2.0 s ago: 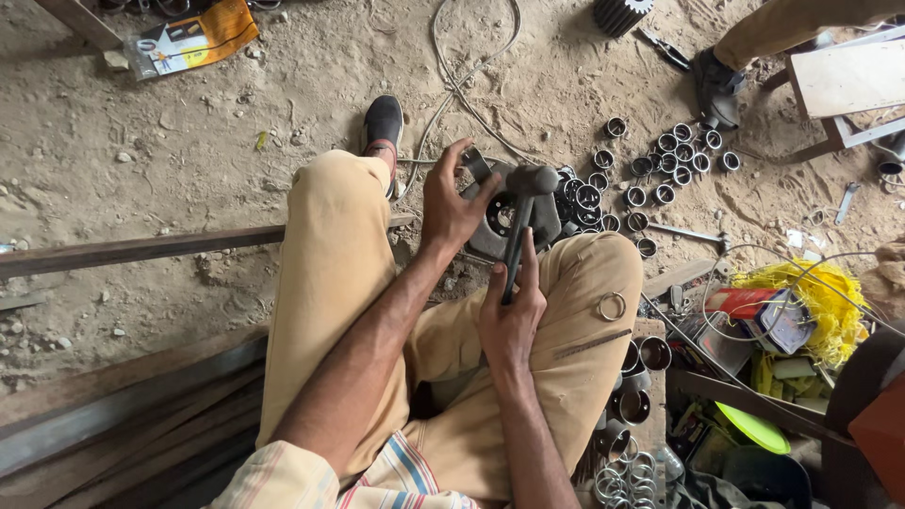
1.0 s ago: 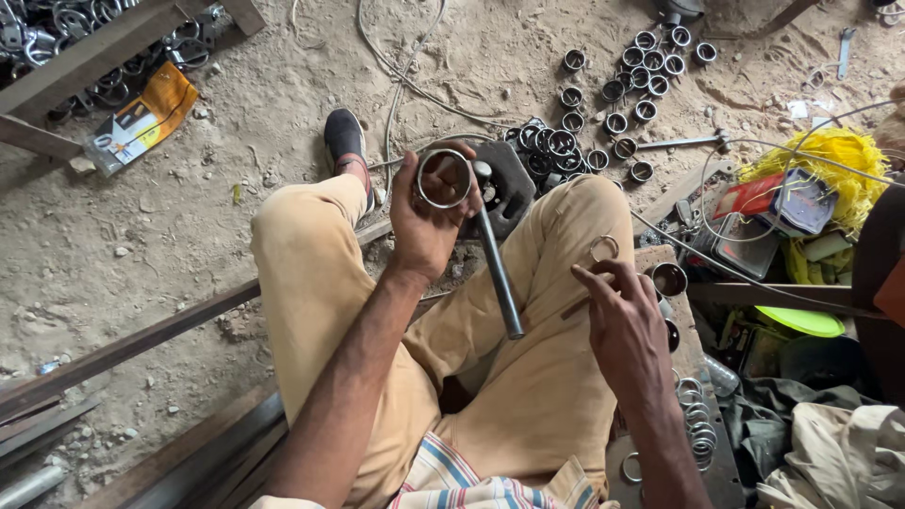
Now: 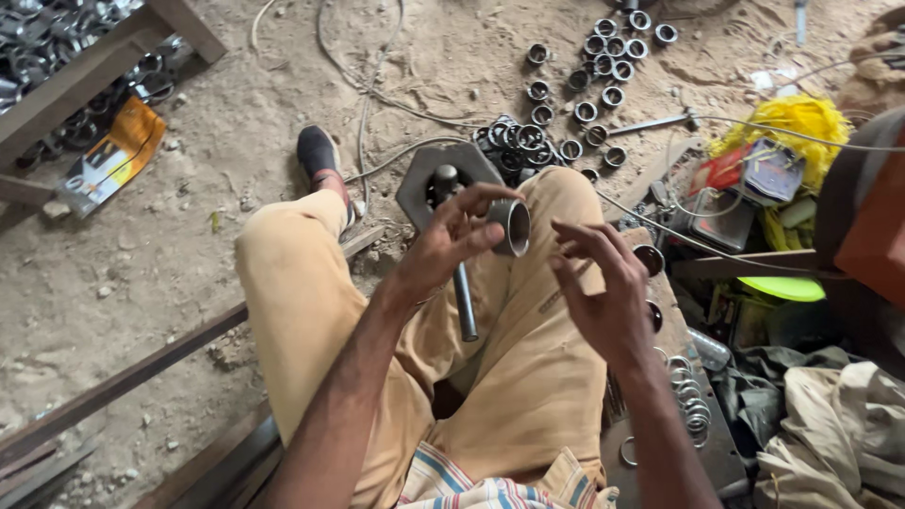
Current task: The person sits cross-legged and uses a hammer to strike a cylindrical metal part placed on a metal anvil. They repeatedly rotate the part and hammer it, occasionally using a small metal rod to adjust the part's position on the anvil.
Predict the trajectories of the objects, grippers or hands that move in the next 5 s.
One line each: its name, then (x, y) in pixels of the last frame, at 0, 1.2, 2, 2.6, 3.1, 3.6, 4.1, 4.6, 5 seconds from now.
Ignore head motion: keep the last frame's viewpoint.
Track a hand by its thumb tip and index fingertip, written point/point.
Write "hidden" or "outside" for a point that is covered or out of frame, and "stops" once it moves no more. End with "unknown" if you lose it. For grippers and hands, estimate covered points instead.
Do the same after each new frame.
short wide metal cylinder: (509, 228) (459, 232) (431, 217) (453, 200) (478, 182) (487, 170) (459, 160) (447, 178) (497, 201)
thin metal rod: (544, 293) (544, 293) (557, 284) (561, 248) (580, 223) (588, 209) (565, 172) (513, 184) (484, 194)
small thin metal ring: (526, 253) (526, 253) (526, 253) (526, 253) (526, 253) (576, 188) (581, 178) (522, 189) hidden
left hand: (499, 235)/(513, 204) (451, 241)/(466, 205) (414, 212)/(437, 187) (441, 196)/(459, 174) (469, 177)/(483, 158) (480, 165)/(494, 147) (428, 154)/(457, 134) (430, 191)/(449, 153) (512, 210)/(506, 180)
right hand: (556, 255)/(558, 223) (600, 232)/(615, 194) (586, 297)/(584, 284) (584, 268)/(588, 267) (595, 252)/(603, 249) (608, 233)/(598, 242) (589, 206)/(578, 210) (532, 215)/(526, 212) (513, 227)/(510, 221)

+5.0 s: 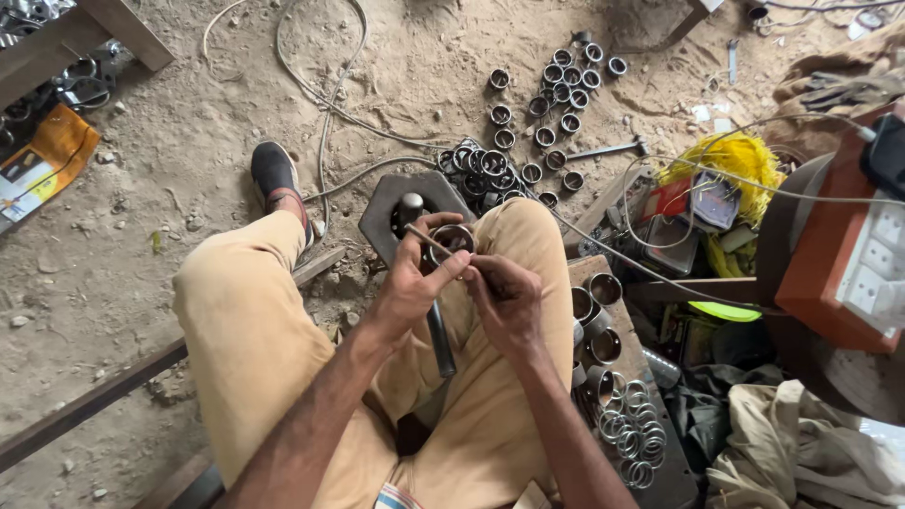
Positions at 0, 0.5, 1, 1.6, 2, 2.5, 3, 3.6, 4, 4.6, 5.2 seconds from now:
short wide metal cylinder: (451, 245) (463, 255) (458, 250) (415, 230) (386, 218) (395, 217) (403, 213) (426, 227) (423, 231) (430, 228) (431, 224)
thin metal rod: (436, 245) (452, 243) (450, 242) (464, 253) (445, 254) (445, 252) (441, 257) (450, 266) (447, 267) (453, 263) (451, 258)
left hand: (466, 255)/(461, 222) (485, 264)/(479, 232) (479, 260)/(464, 218) (429, 236)/(410, 207) (391, 220)/(376, 200) (408, 227)/(389, 193) (426, 236)/(401, 182) (444, 250)/(427, 197) (443, 254)/(423, 200) (448, 250)/(431, 197) (449, 248)/(431, 194)
right hand: (468, 269)/(465, 263) (486, 267)/(479, 255) (483, 268)/(480, 251) (500, 276)/(494, 253) (494, 275)/(487, 254) (485, 274)/(482, 248) (458, 281)/(458, 261) (461, 283)/(462, 258) (462, 283)/(459, 261) (467, 278)/(464, 256) (468, 276)/(466, 256)

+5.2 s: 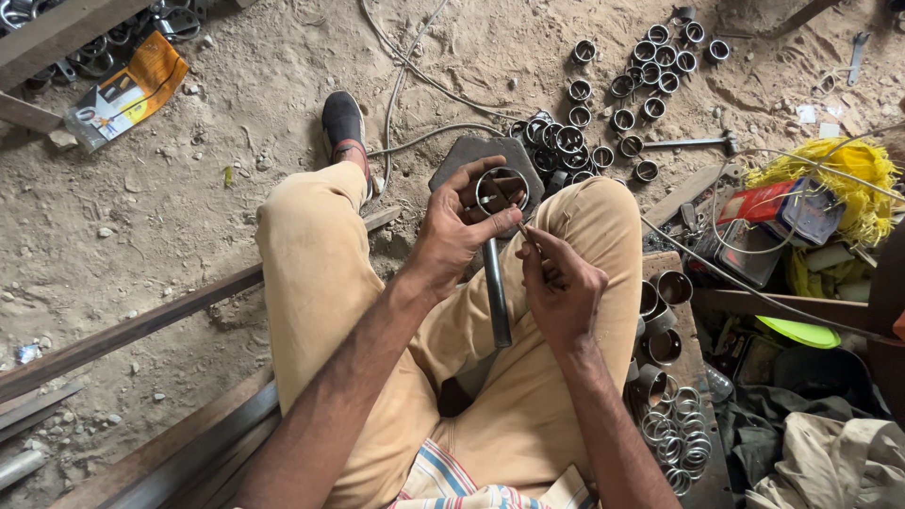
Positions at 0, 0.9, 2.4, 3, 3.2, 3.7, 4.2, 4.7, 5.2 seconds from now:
short wide metal cylinder: (501, 191) (520, 201) (535, 185) (546, 188) (552, 185) (548, 194) stops
thin metal rod: (519, 225) (524, 212) (531, 180) (535, 181) (541, 180) (537, 190) (528, 184) (539, 189) (533, 189)
left hand: (517, 216)/(505, 161) (535, 223)/(526, 172) (540, 198)/(538, 161) (531, 171)/(543, 163) (540, 171)/(549, 158) (532, 192)/(538, 168) (526, 183)/(525, 164) (527, 172)/(536, 170) (525, 172)/(531, 168)
right hand: (529, 248)/(531, 227) (535, 242)/(540, 222) (549, 219)/(555, 211) (553, 214)/(559, 206) (561, 212)/(565, 202) (566, 220)/(573, 208) (550, 218)/(559, 203) (559, 217)/(564, 206) (558, 216)/(560, 203)

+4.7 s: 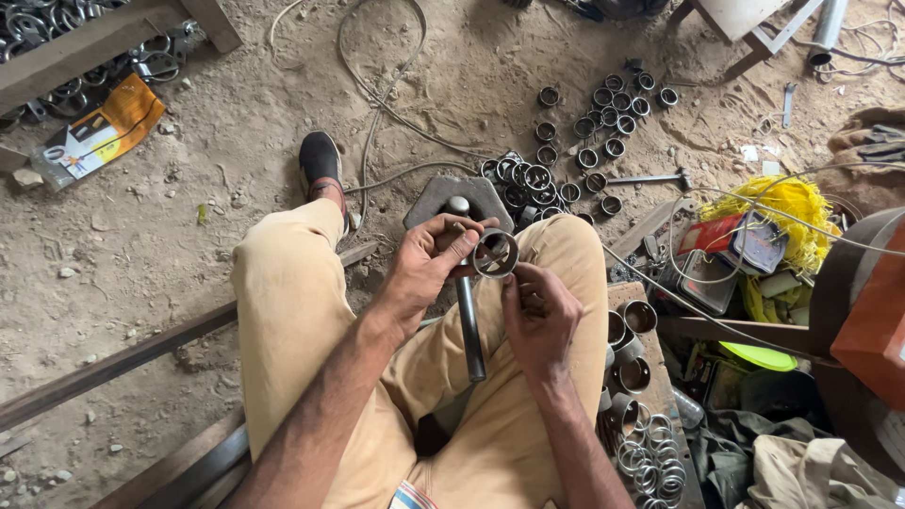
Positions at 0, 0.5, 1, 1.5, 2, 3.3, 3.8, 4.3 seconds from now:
thin metal rod: (486, 249) (481, 249) (480, 249) (479, 250) (475, 255) (487, 260) (491, 253) (485, 269)
left hand: (473, 233)/(482, 230) (471, 233)/(478, 228) (468, 235)/(477, 229) (470, 235)/(475, 233) (469, 242)/(475, 240) (361, 325)/(393, 299) (402, 330)/(401, 296) (381, 459)/(379, 457)
right hand: (509, 277)/(513, 265) (508, 276)/(510, 262) (498, 279)/(503, 269) (499, 278)/(503, 268) (490, 285)/(495, 275) (491, 279)/(495, 268) (492, 280)/(496, 271) (486, 289)/(491, 280)

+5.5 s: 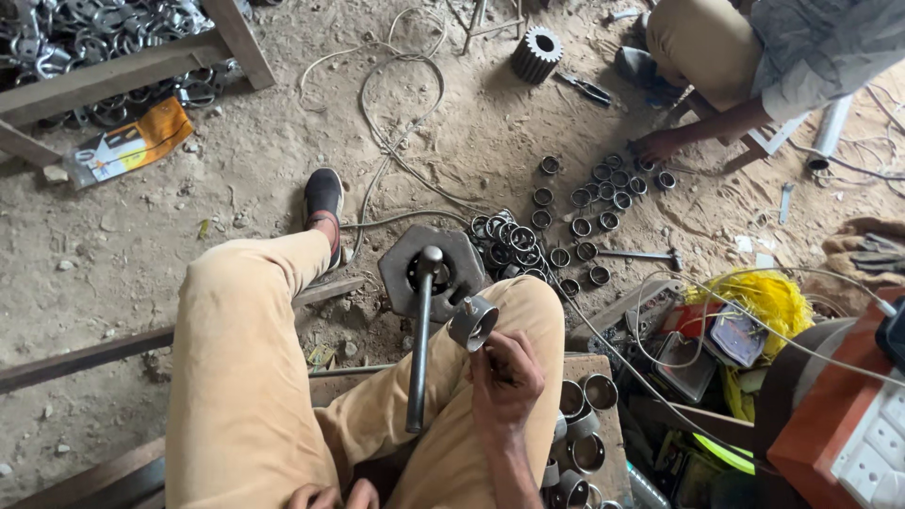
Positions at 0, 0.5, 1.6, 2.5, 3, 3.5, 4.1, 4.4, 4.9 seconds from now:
short wide metal cylinder: (472, 322) (465, 316) (469, 313) (471, 308) (469, 306) (463, 312) (649, 242) (718, 236) hidden
thin metal rod: (475, 324) (461, 313) (468, 313) (466, 306) (465, 304) (460, 309) (658, 233) (724, 233) hidden
left hand: (370, 467)/(364, 463) (413, 298)/(429, 276) (459, 306)/(459, 294) (460, 304)/(465, 284) (457, 309)/(459, 284) (452, 313)/(455, 285) (414, 323)/(424, 310) (395, 348)/(403, 332) (399, 361)/(410, 354)
right hand: (475, 345)/(478, 335) (472, 340)/(477, 327) (482, 341)/(483, 328) (484, 336)/(485, 324) (481, 334)/(484, 323) (471, 341)/(475, 330) (626, 259)/(622, 260) (694, 250)/(691, 250) (637, 275)/(624, 278)

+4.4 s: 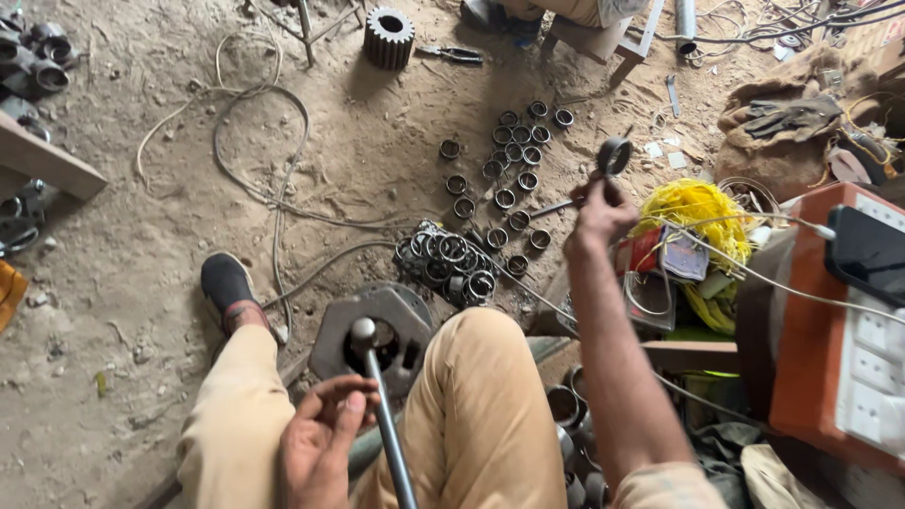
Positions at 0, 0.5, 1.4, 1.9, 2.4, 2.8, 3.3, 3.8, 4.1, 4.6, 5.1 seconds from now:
left hand: (356, 399)/(358, 379) (365, 409)/(374, 396) (369, 344)/(366, 330) (346, 288)/(356, 289) (386, 324)/(347, 315) (383, 331)/(377, 307) (399, 329)/(389, 296) (401, 320)/(401, 295) (402, 322)/(392, 299) (345, 323)/(346, 300) (362, 335)/(362, 310)
right hand: (597, 177)/(595, 177) (560, 216)/(550, 221) (460, 336)/(481, 291) (462, 338)/(485, 297) (466, 362)/(487, 319) (464, 360)/(485, 317) (472, 450)/(441, 384) (427, 435)/(451, 447) (455, 469)/(477, 471) (628, 508)/(637, 503) outside

